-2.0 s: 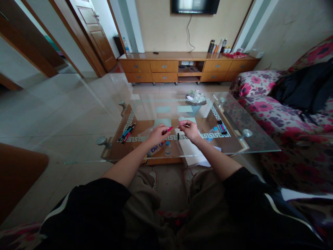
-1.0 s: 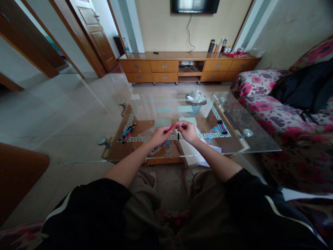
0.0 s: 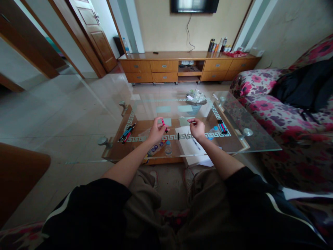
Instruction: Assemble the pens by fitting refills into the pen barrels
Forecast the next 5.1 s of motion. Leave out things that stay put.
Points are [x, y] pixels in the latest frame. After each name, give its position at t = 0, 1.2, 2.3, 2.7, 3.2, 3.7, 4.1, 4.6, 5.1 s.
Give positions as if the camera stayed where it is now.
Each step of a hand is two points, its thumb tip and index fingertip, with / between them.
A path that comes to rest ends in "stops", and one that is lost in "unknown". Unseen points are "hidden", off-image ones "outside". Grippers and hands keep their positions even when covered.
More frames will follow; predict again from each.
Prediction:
left hand: [167, 125]/[164, 120] [167, 126]/[164, 120] [167, 127]/[165, 122] [169, 127]/[166, 122] [169, 131]/[168, 128] [175, 132]/[169, 130] [175, 131]/[169, 129] [175, 133]/[168, 130] [176, 134]/[169, 131]
right hand: [192, 124]/[188, 121] [198, 125]/[194, 123] [195, 128]/[192, 127] [184, 133]/[183, 130] [177, 135]/[178, 132] [176, 131]/[178, 128] [177, 131]/[178, 128] [181, 125]/[182, 127] [178, 133]/[178, 132]

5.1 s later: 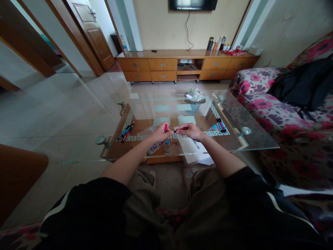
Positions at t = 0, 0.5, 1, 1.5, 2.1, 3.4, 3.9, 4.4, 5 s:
pink pen barrel: [166, 128] [164, 128] [165, 128] [164, 128] [165, 131] [174, 132] [175, 137] stops
black pen grip section: [175, 131] [175, 130] [175, 131] [176, 130] [196, 127] hidden hidden hidden hidden
thin white pen refill: [191, 133] [191, 133] [191, 133] [191, 133] [191, 133] hidden [182, 122] [181, 124] [178, 127]
left hand: [175, 133]/[168, 129] [174, 132]/[167, 129] [175, 132]/[167, 129] [175, 131]/[167, 128] [171, 134]/[168, 130] [177, 134]/[176, 133] [179, 138]/[178, 135] stops
right hand: [177, 132]/[177, 131] [177, 132]/[176, 130] [176, 129]/[179, 134] [176, 127]/[179, 133] [196, 127]/[196, 127] [186, 130]/[190, 129] [181, 124]/[182, 121] [180, 123]/[181, 124] [177, 125]/[178, 129]

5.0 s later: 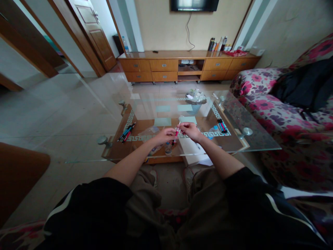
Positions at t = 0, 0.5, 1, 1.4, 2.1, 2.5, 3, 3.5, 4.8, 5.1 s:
left hand: [180, 138]/[179, 135] [179, 137]/[178, 136] [179, 135]/[178, 137] [178, 132]/[179, 132] [177, 132]/[178, 132] [180, 134]/[177, 131] [178, 134]/[177, 128] [176, 132]/[175, 128] [180, 140]/[180, 136] [180, 140]/[180, 136]
right hand: [178, 125]/[179, 129] [176, 129]/[178, 132] [176, 127]/[178, 131] [176, 125]/[177, 128] [176, 126]/[177, 128] [175, 127]/[177, 129] [180, 124]/[180, 130] [192, 132]/[192, 130] [181, 125]/[183, 123] [181, 126]/[182, 123]

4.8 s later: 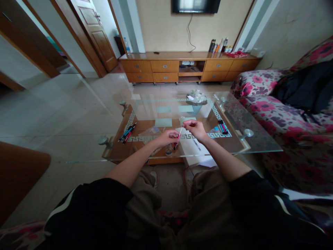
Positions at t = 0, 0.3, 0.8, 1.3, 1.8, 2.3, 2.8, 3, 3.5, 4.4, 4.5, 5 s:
pink pen barrel: [177, 141] [177, 141] [176, 137] [177, 137] [176, 136] [176, 136] [175, 136] [174, 136] [174, 135] stops
black pen grip section: hidden hidden hidden hidden hidden [197, 127] [196, 127] [192, 121] [186, 124] [181, 128] [180, 129] [179, 131]
left hand: [181, 141]/[181, 137] [181, 141]/[181, 137] [181, 138]/[180, 136] [182, 137]/[180, 136] [180, 136]/[178, 134] [180, 136]/[178, 135] [179, 136]/[178, 135] [179, 136]/[178, 135] [179, 136]/[179, 135] [178, 134]/[179, 133] stops
right hand: [183, 125]/[184, 124] [182, 127]/[183, 124] [181, 128]/[181, 124] [179, 130]/[179, 126] [188, 133]/[186, 132] [194, 127]/[193, 127] [197, 130]/[196, 125] [191, 124]/[191, 121] [188, 122]/[189, 120] [183, 127]/[185, 124] [182, 129]/[184, 126] [181, 133]/[181, 130]

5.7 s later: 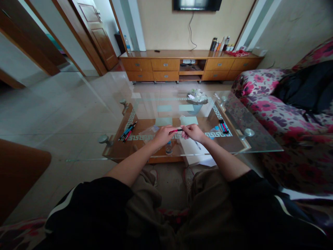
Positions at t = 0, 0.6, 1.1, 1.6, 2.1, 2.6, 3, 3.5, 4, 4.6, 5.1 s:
right hand: [181, 126]/[182, 135] [181, 132]/[181, 134] [182, 125]/[182, 135] [181, 129]/[183, 132] [180, 131]/[183, 134] [184, 125]/[183, 131] [183, 133]/[180, 129] [181, 131]/[182, 132] [186, 132]/[182, 127] [186, 134]/[185, 132] [183, 129]/[182, 128]

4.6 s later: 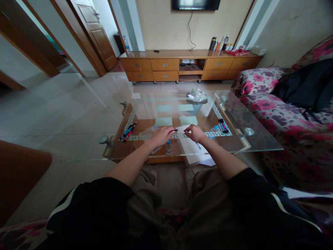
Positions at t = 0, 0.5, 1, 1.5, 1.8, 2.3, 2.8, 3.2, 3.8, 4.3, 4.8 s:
pink pen barrel: [171, 132] [171, 133] [172, 133] [172, 133] [172, 133] [172, 133] [172, 133] [171, 132] [171, 133] [179, 134] [177, 134]
black pen grip section: [176, 131] [176, 131] [176, 131] [177, 131] [177, 131] [177, 131] [177, 131] [177, 131] [177, 131] [185, 127] [177, 125]
left hand: [175, 132]/[175, 133] [174, 133]/[175, 133] [174, 133]/[176, 132] [175, 133]/[176, 133] [175, 133]/[177, 133] [175, 133]/[177, 133] [175, 133]/[176, 133] [176, 133]/[174, 135] [176, 135]/[172, 135] [176, 142]/[183, 136] [178, 143]/[180, 138]
right hand: [186, 133]/[184, 132] [182, 129]/[182, 128] [181, 130]/[180, 129] [180, 132]/[180, 130] [180, 130]/[180, 133] [180, 130]/[181, 133] [180, 130]/[181, 134] [180, 128]/[180, 135] [179, 127]/[181, 136] [188, 121]/[188, 128] [177, 130]/[179, 135]

